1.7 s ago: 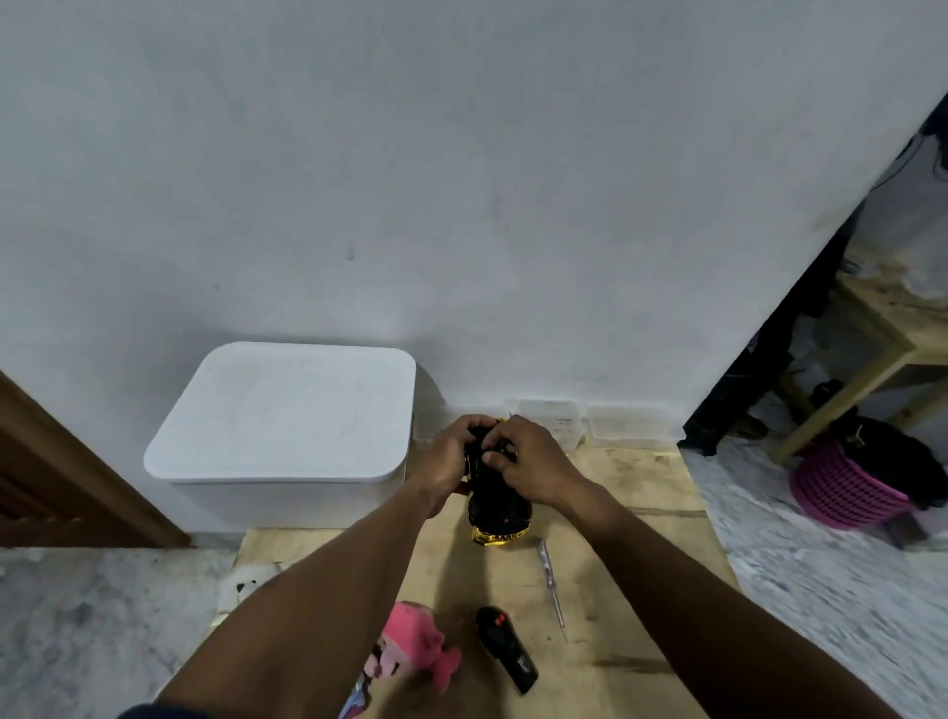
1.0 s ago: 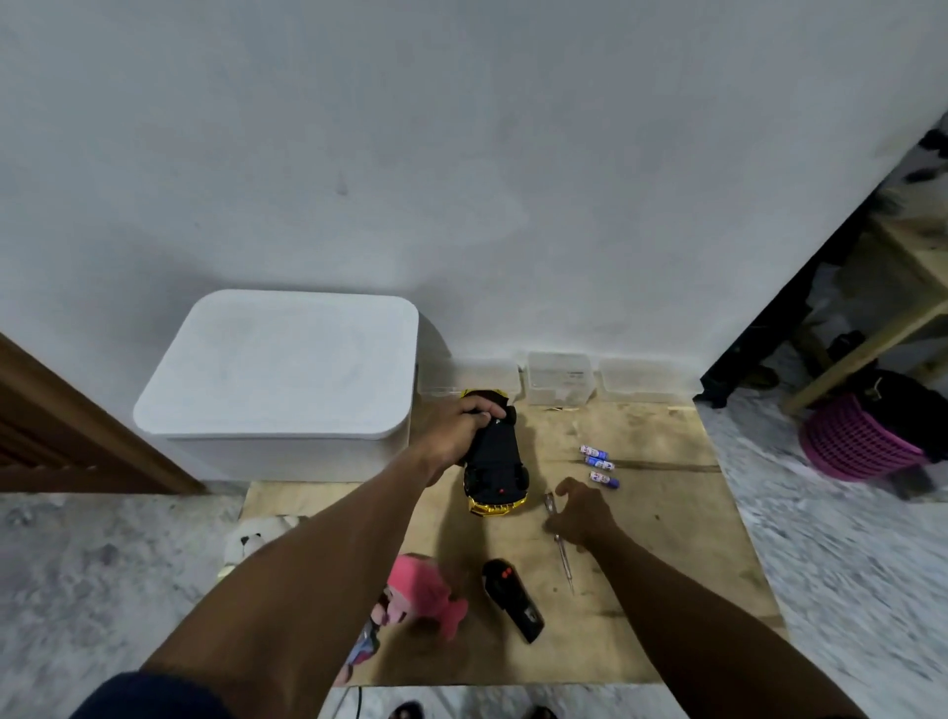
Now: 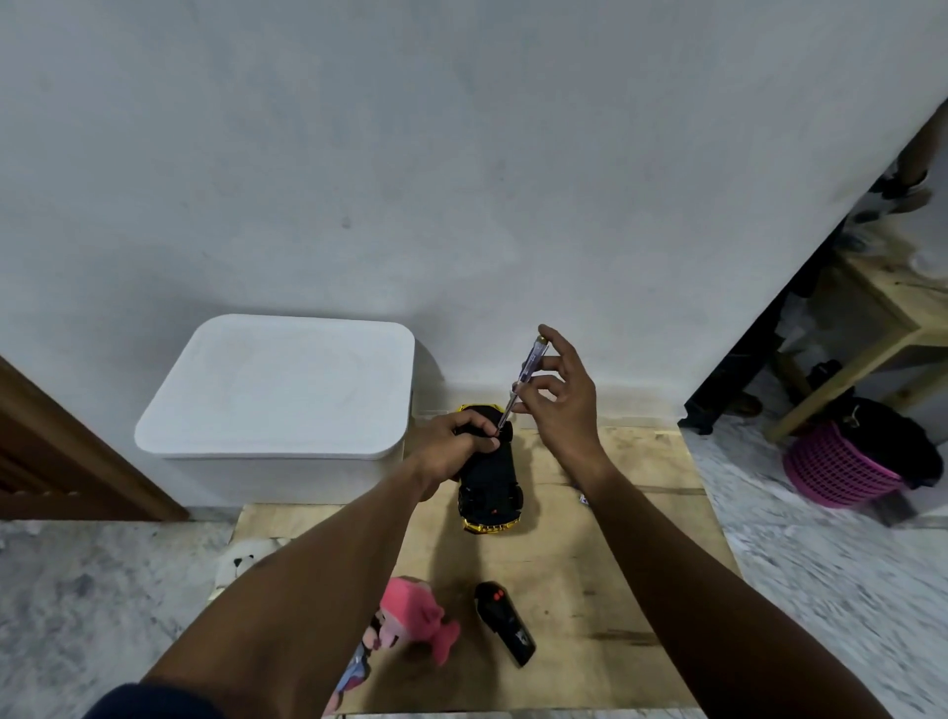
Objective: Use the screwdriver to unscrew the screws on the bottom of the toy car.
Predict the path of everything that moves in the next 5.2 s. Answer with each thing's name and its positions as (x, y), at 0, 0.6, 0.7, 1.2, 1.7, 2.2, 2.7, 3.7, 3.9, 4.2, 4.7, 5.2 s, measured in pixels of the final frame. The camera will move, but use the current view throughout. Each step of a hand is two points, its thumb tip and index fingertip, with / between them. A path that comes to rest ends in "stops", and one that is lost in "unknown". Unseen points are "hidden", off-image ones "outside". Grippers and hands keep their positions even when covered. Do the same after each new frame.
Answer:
black and yellow toy car: (487, 473) (487, 474) (489, 473) (485, 472) (484, 469) (483, 452) stops
clear-handled screwdriver: (521, 381) (508, 394) (509, 394) (501, 388) (502, 382) (506, 378) (505, 378) (494, 382) stops
left hand: (497, 445)/(495, 434) (492, 445)/(491, 434) (494, 444)/(492, 434) (494, 448)/(490, 433) (491, 438)/(486, 428) (491, 426)/(484, 416) (490, 423)/(485, 414) (492, 424)/(481, 415) (494, 431)/(483, 420) (490, 436)/(479, 420) (490, 440)/(479, 421) (493, 430)/(481, 417)
right hand: (527, 390)/(541, 330) (507, 399)/(517, 346) (503, 394)/(518, 346) (505, 388)/(503, 347) (508, 378)/(506, 339) (509, 369)/(522, 336) (523, 374)/(528, 334) (497, 376)/(501, 339) (504, 372)/(500, 330) (502, 372)/(505, 337) (507, 373)/(507, 338) (494, 373)/(496, 334)

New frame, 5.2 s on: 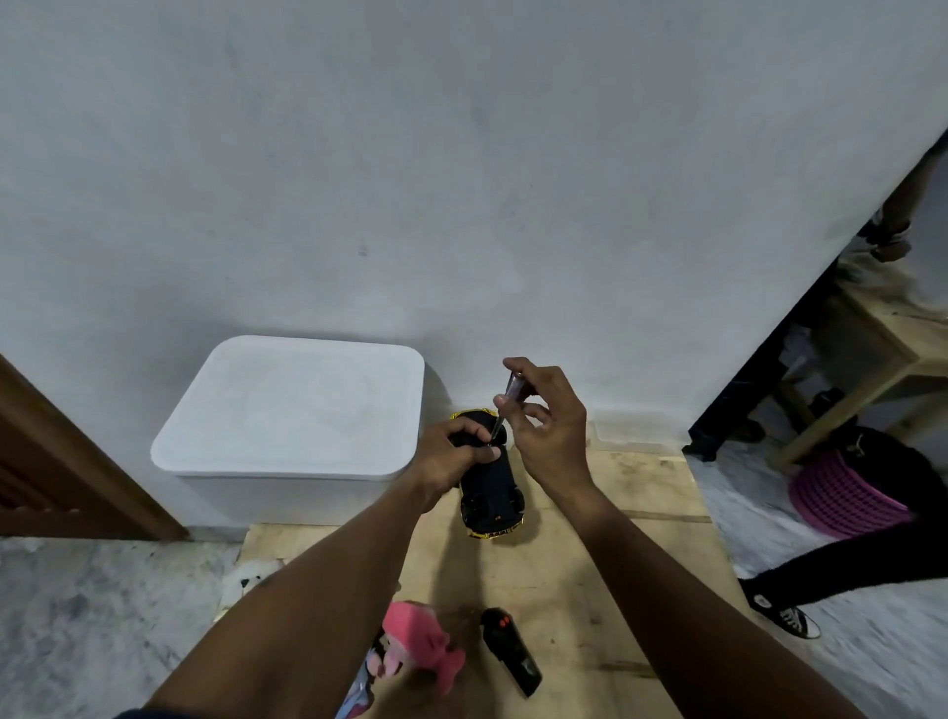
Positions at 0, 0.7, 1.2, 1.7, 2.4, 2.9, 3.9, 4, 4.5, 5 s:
clear-handled screwdriver: (507, 403) (568, 536) (562, 582) stops
left hand: (501, 453)/(490, 441) (462, 448)/(487, 437) (461, 450)/(493, 445) (468, 444)/(497, 432) (477, 459)/(495, 436) (477, 461)/(498, 438) (470, 442)/(496, 429) (468, 441)/(496, 431) (466, 433)/(498, 432) (466, 420)/(496, 424)
right hand: (505, 398)/(507, 360) (571, 514)/(571, 486) (533, 471)/(534, 457) (480, 465)/(480, 447) (495, 452)/(498, 453) (498, 451)/(494, 449) (502, 443)/(489, 444) (505, 448)/(488, 441) (502, 441)/(488, 428) (482, 445)/(478, 441)

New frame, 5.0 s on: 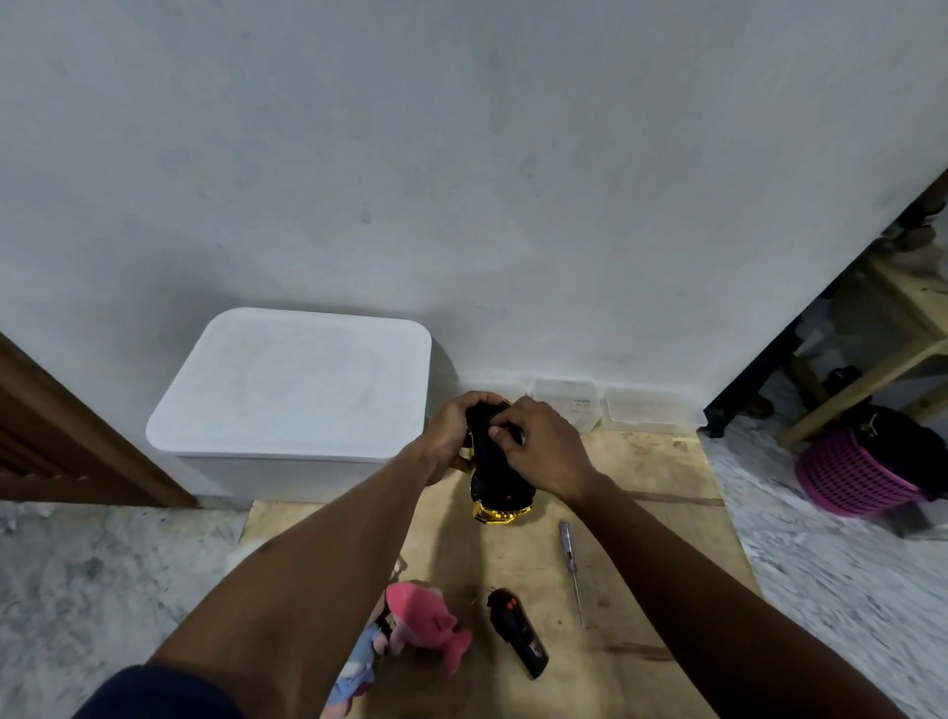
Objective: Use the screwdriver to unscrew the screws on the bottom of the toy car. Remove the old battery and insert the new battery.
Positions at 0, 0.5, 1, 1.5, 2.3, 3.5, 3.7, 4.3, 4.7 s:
black battery cover: hidden (502, 440) (593, 547) (596, 557) stops
blue and white AA battery: hidden (495, 456) (495, 456) (495, 456) (505, 443) (536, 459) (522, 462) (570, 437) (556, 466)
blue and white AA battery: hidden (502, 464) (502, 464) (502, 464) (502, 464) (503, 463) (521, 462) (578, 457) (562, 485)
left hand: (475, 402)/(507, 405) (470, 418)/(498, 407) (480, 436)/(488, 416) (480, 444)/(498, 410) (479, 442)/(497, 400) (478, 440)/(497, 402) (475, 442)/(492, 403) (480, 435)/(495, 397) (481, 436)/(495, 396)
right hand: (492, 428)/(488, 423) (510, 422)/(500, 421) (601, 530)/(595, 538) (567, 464)/(561, 454) (515, 444)/(510, 435) (494, 456)/(498, 448) (497, 454)/(493, 453) (556, 417)/(551, 430) (544, 439)/(534, 447)

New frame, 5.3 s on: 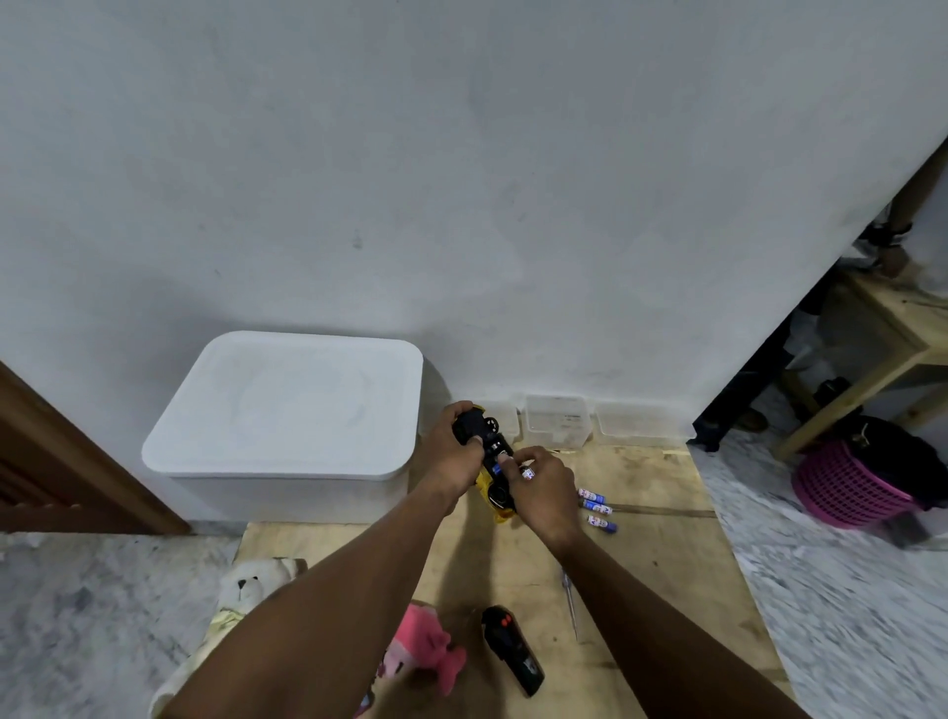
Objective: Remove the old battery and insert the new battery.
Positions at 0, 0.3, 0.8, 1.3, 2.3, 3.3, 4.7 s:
black and yellow toy car: (489, 463) (494, 466) (505, 532) (507, 538) hidden hidden hidden
blue and white AA battery: (527, 473) (530, 469) (584, 495) (590, 498) hidden hidden hidden
blue and white AA battery: (563, 501) (572, 504) (585, 508) hidden hidden hidden hidden
blue and white AA battery: (498, 470) (505, 476) (587, 515) hidden hidden hidden hidden
clear plastic lidded box: (640, 424) (640, 424) (640, 424) (640, 424) (640, 424) (649, 427) (656, 413)
left hand: (475, 443)/(483, 402) (479, 451)/(476, 411) (489, 505)/(489, 479) (500, 495)/(489, 464) (630, 436)/(626, 420) (645, 436)/(633, 421) (633, 401)/(637, 394)
right hand: (506, 449)/(512, 456) (505, 453)/(524, 456) (574, 467)/(565, 478) (585, 470)/(595, 502) (666, 435)/(680, 427) (684, 436)/(685, 413) (664, 430)/(680, 428)

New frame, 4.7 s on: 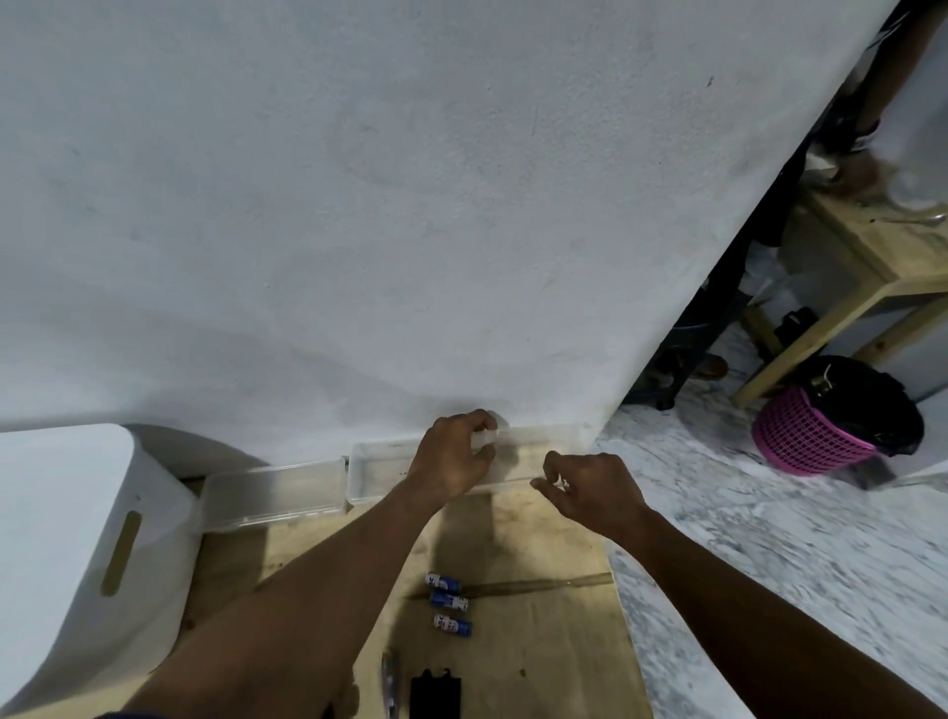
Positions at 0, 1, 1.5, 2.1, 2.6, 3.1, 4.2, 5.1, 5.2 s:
black and yellow toy car: hidden (283, 632) (283, 632) (283, 632) (298, 681) (295, 675) (231, 655) (247, 655) (249, 655)
blue and white AA battery: (443, 583) (443, 583) (443, 583) (443, 583) (443, 583) hidden (352, 624) (203, 682) (202, 683)
blue and white AA battery: (449, 600) (449, 600) (449, 600) (449, 600) (449, 600) hidden (379, 610) (302, 609) (291, 620)
blue and white AA battery: (452, 626) (452, 626) (452, 626) (452, 626) hidden hidden (371, 627) hidden hidden
clear plastic lidded box: (526, 455) (511, 469) (511, 465) (490, 490) stops
left hand: (489, 448)/(495, 434) (488, 499)/(496, 478) (488, 492)/(493, 473) (277, 603)/(282, 593) (284, 638)/(288, 635) (281, 636)/(288, 634) (222, 596)/(237, 596) (236, 593)/(248, 599) (238, 593)/(250, 600)
right hand: (534, 482)/(554, 477) (550, 494)/(532, 457) (550, 494)/(534, 470) (453, 610)/(436, 583) (437, 631)/(419, 553) (447, 609)/(437, 595) (358, 576)/(349, 581) (240, 660)/(264, 629) (240, 662)/(255, 634)

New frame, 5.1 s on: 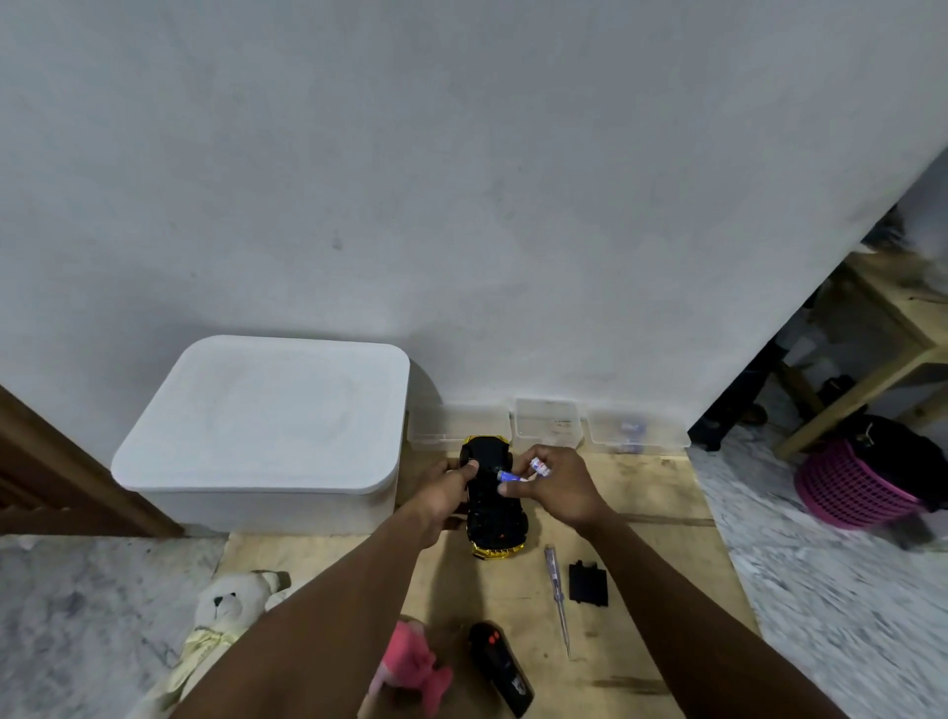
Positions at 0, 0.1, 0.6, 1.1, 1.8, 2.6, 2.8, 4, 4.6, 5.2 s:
blue and white AA battery: (512, 477) (506, 481) (492, 470) (481, 465) (470, 476) stops
blue and white AA battery: (539, 467) (526, 477) (525, 467) (532, 474) (542, 484) (493, 493) (491, 481) (485, 476) stops
blue and white AA battery: hidden hidden hidden hidden (550, 501) hidden hidden hidden (514, 456) (503, 464)
right hand: (502, 491)/(514, 476) (495, 497)/(504, 481) (497, 470)/(516, 469) (496, 463)/(513, 473) (537, 475)/(515, 474) (486, 477)/(482, 467) (473, 488)/(470, 467) (492, 464)/(505, 440) (517, 474)/(511, 443) (496, 473)/(510, 446)

